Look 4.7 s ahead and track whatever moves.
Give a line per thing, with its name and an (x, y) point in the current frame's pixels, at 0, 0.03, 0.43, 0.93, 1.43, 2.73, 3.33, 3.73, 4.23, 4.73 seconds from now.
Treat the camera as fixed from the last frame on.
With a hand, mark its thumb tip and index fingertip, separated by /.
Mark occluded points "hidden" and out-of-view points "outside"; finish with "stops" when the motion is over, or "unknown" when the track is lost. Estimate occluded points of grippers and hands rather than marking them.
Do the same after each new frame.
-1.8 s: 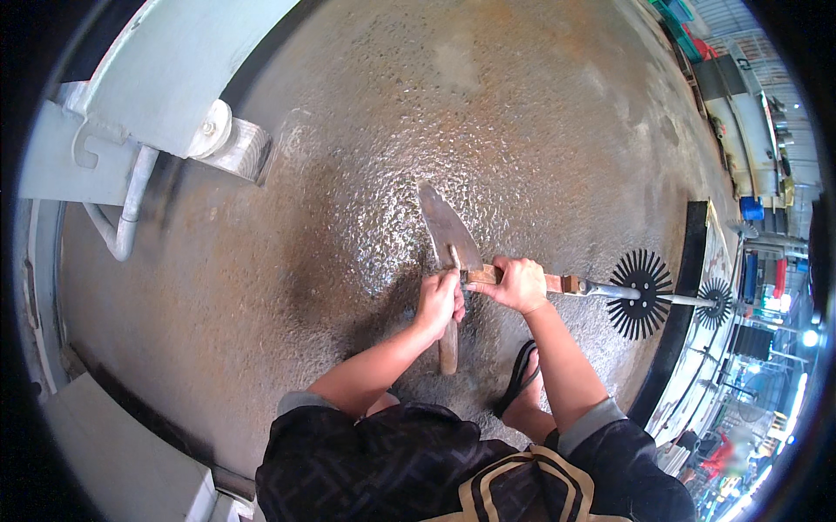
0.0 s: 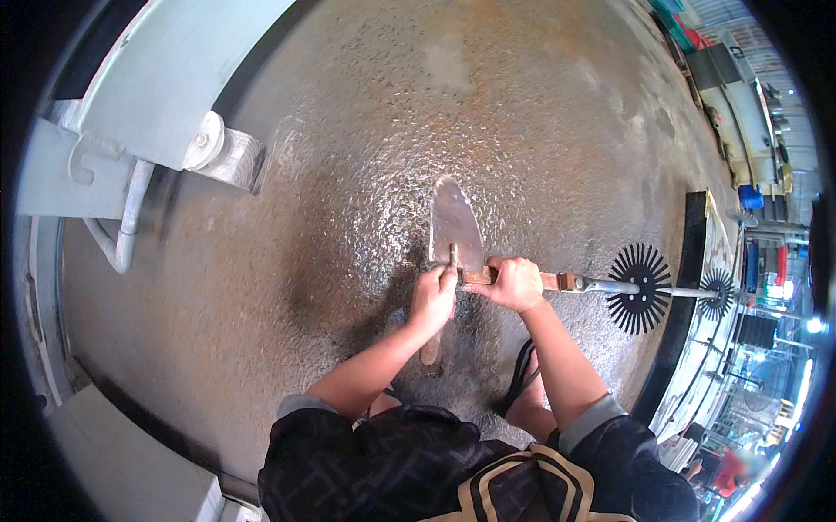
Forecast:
metal trowel with wooden handle: (453, 244) (457, 249) (455, 240) (456, 241) (461, 246) (449, 236) (451, 238) (451, 251) (452, 227) (452, 234)
left hand: (451, 269)/(456, 283) (452, 272)/(457, 286) (450, 268)/(451, 277) (447, 267)/(444, 275) (451, 268)/(445, 277) (449, 264)/(454, 280) (453, 263)/(452, 284) (453, 273)/(452, 293) (453, 248)/(453, 268) (454, 256)/(454, 277)
right hand: (464, 292)/(492, 276) (465, 291)/(492, 275) (464, 288)/(492, 274) (464, 288)/(493, 275) (466, 288)/(494, 272) (467, 286)/(498, 271) (471, 284)/(502, 271) (469, 283)/(500, 270) (473, 271)/(506, 260) (470, 277)/(505, 266)

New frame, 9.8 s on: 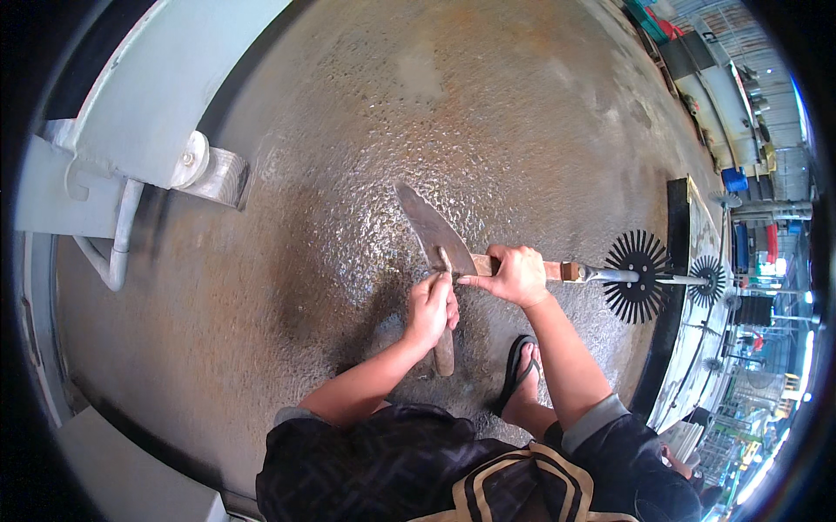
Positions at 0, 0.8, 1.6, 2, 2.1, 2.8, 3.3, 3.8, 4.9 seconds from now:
metal trowel with wooden handle: (441, 248) (445, 235) (446, 229) (447, 232) (445, 240) (440, 237) (468, 235) (478, 247) (464, 228)
left hand: (447, 268)/(446, 289) (448, 263)/(450, 285) (448, 256)/(450, 278) (449, 261)/(452, 281) (447, 264)/(452, 283) (447, 262)/(452, 281) (455, 262)/(452, 275) (459, 267)/(451, 277) (458, 255)/(455, 278)

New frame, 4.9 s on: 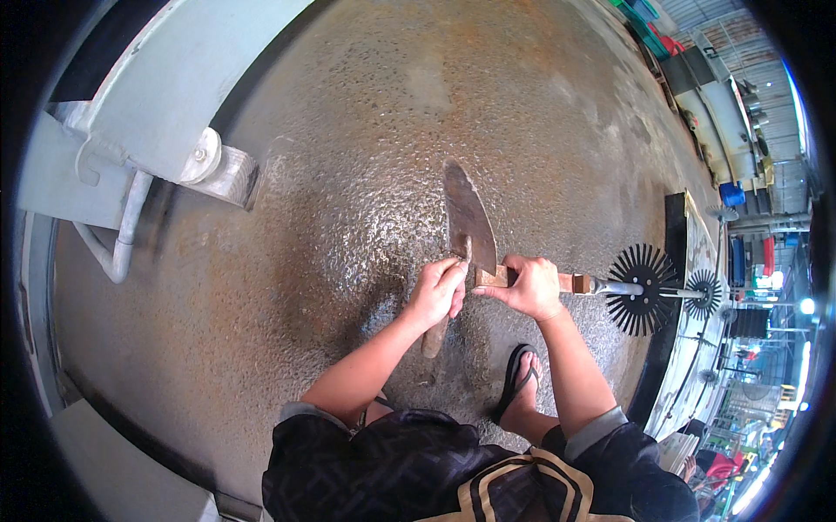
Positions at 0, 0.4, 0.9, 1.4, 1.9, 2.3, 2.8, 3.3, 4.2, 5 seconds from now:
metal trowel with wooden handle: (469, 236) (466, 241) (462, 249) (460, 251) (456, 250) (458, 251) (456, 248) (458, 239) (460, 249) (457, 255)
left hand: (463, 262)/(459, 285) (464, 269)/(465, 288) (465, 272)/(466, 290) (463, 274)/(463, 295) (458, 274)/(461, 296) (462, 275)/(461, 298) (459, 273)/(460, 295) (460, 275)/(462, 294) stops

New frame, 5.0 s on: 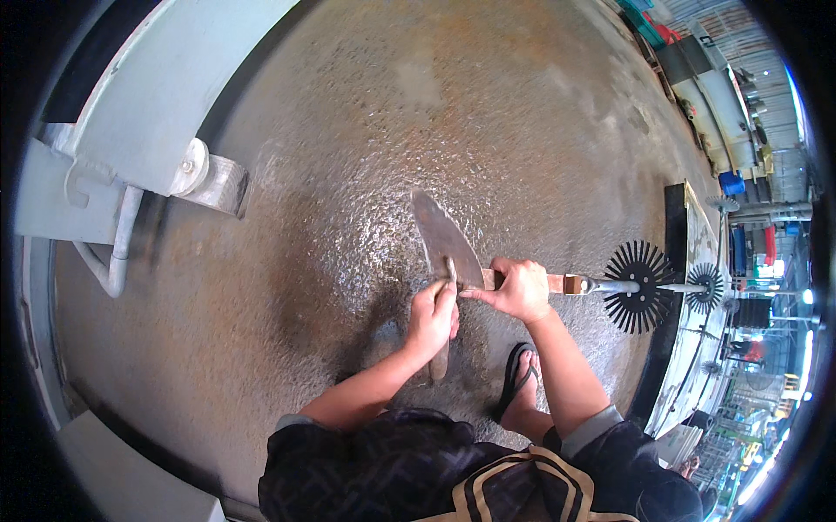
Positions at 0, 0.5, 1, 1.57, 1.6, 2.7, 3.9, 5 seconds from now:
metal trowel with wooden handle: (448, 257) (451, 242) (450, 248) (449, 252) (450, 251) (438, 268) (457, 269) (415, 258)
left hand: (450, 283)/(455, 301) (453, 276)/(457, 296) (453, 278)/(459, 294) (452, 284)/(459, 301) (453, 284)/(459, 301) (436, 287)/(438, 309) (443, 283)/(433, 288) (407, 277)/(393, 280)
right hand: (465, 294)/(498, 281) (465, 295)/(496, 280) (464, 294)/(498, 279) (463, 301)/(495, 285) (463, 301)/(495, 286) (460, 292)/(490, 278) (463, 307)/(484, 287) (462, 313)/(481, 297)

